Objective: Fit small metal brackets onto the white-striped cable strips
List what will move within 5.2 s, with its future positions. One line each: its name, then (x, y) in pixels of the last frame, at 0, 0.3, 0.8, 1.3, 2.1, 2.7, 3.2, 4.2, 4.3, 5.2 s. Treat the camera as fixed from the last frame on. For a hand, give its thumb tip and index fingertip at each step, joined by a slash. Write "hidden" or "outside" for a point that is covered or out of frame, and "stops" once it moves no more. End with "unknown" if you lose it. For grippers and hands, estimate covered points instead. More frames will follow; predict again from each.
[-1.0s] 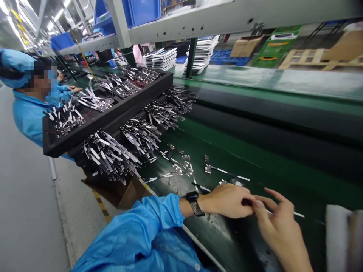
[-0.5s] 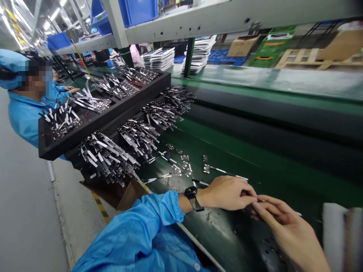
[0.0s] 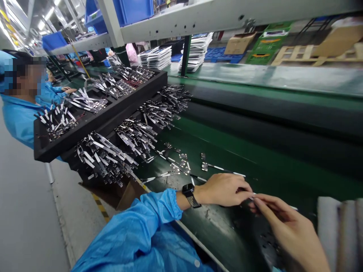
white-striped black cable strip: (252, 198) (244, 172) (240, 173) (230, 174) (221, 183) (221, 183) (224, 184) (223, 187) (223, 187) (224, 190)
left hand: (251, 194)/(249, 195) (250, 175)/(250, 171) (247, 174)/(243, 167) (240, 164)/(231, 156) (240, 172)/(233, 166) (241, 176)/(235, 170) (244, 180)/(239, 174) (243, 183)/(239, 178) (243, 183)/(238, 177) (247, 185)/(239, 178)
right hand: (250, 201)/(250, 198) (250, 195)/(251, 195) (258, 183)/(255, 184) (254, 182)/(249, 185) (239, 183)/(238, 184) (239, 183)/(235, 189) (241, 184)/(237, 193) (237, 186)/(236, 195) (238, 186)/(236, 194) (249, 196)/(245, 186)

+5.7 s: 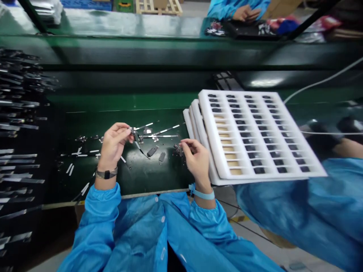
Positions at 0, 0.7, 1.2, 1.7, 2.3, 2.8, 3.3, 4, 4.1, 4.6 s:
white-striped black cable strip: (138, 142) (131, 131) (136, 129) (142, 128) (143, 128) (144, 127) (147, 127) (147, 124) (147, 120) hidden
small metal bracket: (180, 144) (173, 136) (167, 138) (148, 136) (148, 137) (148, 136) (149, 138) hidden hidden hidden
left hand: (132, 130)/(128, 127) (127, 130)/(123, 118) (138, 129)/(133, 128) (145, 131)/(141, 129) (146, 131)/(142, 130) (146, 132)/(143, 131) (148, 133)/(143, 133) (144, 132)/(140, 130) (141, 128)/(137, 125) (180, 70)/(185, 65)
right hand: (181, 142)/(180, 145) (172, 137)/(173, 139) (168, 136)/(168, 137) (146, 137)/(148, 140) (147, 137)/(149, 140) (147, 136)/(149, 140) (148, 139)/(149, 140) (148, 137)/(150, 137) (153, 132)/(153, 132) (169, 125)/(168, 126)

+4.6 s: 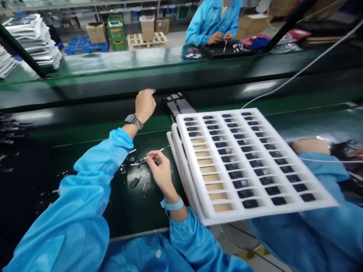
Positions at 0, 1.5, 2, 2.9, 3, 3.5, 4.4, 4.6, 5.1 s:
white-striped black cable strip: hidden hidden (89, 182) (53, 187) (65, 197) (111, 185) (119, 189) (121, 190) (119, 194)
small black rectangular module: (146, 187) (146, 187) (146, 187) (144, 191) (143, 191) (146, 189) (144, 182) (137, 180) (123, 176)
left hand: (156, 102)/(159, 98) (87, 187)/(85, 181) (93, 183)/(94, 177) (65, 183)/(57, 177) (70, 178)/(62, 173) (107, 168)/(104, 165) (115, 173)/(114, 169) (118, 175)/(116, 172) (121, 178)/(120, 174)
right hand: (146, 157)/(147, 157) (164, 178)/(165, 173) (161, 173)/(162, 175) (144, 195)/(142, 196) (142, 195)/(141, 196) (144, 192)/(142, 188) (143, 183)/(142, 182) (135, 185)/(136, 180) (122, 181)/(123, 170)

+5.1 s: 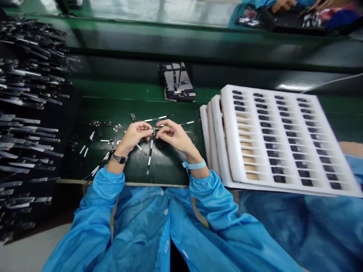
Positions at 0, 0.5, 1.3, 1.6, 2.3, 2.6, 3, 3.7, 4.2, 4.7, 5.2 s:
white-striped black cable strip: (151, 147) (152, 149) (146, 149) (146, 149) (148, 148) (150, 146) (151, 145) (157, 144) (162, 142) (154, 115) (155, 120)
small metal bracket: hidden hidden hidden hidden hidden hidden hidden (193, 146) (186, 144) (171, 130) (152, 131)
left hand: (156, 132)/(152, 130) (160, 136)/(154, 135) (160, 139)/(153, 137) (160, 140)/(153, 138) (160, 138)/(152, 137) (156, 134)/(152, 133) (152, 129)/(153, 126) (156, 132)/(158, 125) (155, 130)/(154, 127) (143, 120)/(138, 118) (151, 125)/(144, 122)
right hand: (157, 136)/(157, 127) (158, 137)/(157, 127) (155, 140)/(156, 136) (155, 141)/(156, 140) (159, 136)/(159, 135) (192, 133)/(192, 135) (194, 151)/(189, 149) (194, 147)/(191, 143) (188, 145)/(184, 146) (175, 130)/(171, 128) (153, 133)/(151, 135)

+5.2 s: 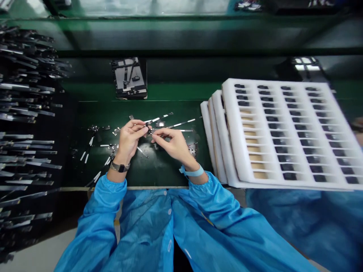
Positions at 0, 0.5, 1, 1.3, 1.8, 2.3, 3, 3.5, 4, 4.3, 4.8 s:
white-striped black cable strip: (154, 122) (153, 124) (152, 124) (155, 125) (156, 126) (156, 126) (142, 121) (142, 121) (144, 121) (135, 112) (145, 78)
left hand: (150, 128)/(143, 125) (152, 129)/(146, 125) (153, 129)/(147, 126) (154, 131)/(150, 127) (155, 131)/(149, 129) (155, 132)/(149, 129) (142, 125)/(136, 123) (143, 126)/(138, 123) (143, 126)/(139, 123) (139, 118)/(133, 113) (169, 72)/(163, 66)
right hand: (153, 136)/(151, 138) (154, 136)/(152, 138) (154, 135)/(153, 137) (153, 137)/(155, 140) (153, 137)/(154, 138) (154, 137)/(155, 138) (162, 124)/(158, 128) (156, 131)/(156, 133) (155, 131)/(156, 134) (163, 124)/(159, 124) (158, 127)/(155, 128)

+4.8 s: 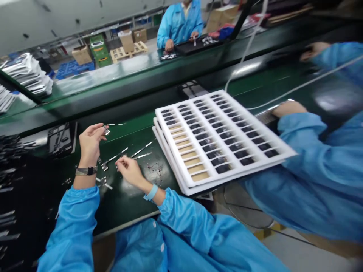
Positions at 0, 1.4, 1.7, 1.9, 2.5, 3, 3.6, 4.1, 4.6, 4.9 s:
white-striped black cable strip: (109, 127) (188, 97) (188, 97) (188, 97) hidden hidden hidden hidden hidden hidden
white-striped black cable strip: hidden hidden hidden hidden hidden hidden hidden (84, 175) (106, 164) (102, 163)
right hand: (118, 165)/(115, 166) (269, 84)/(267, 84) unknown

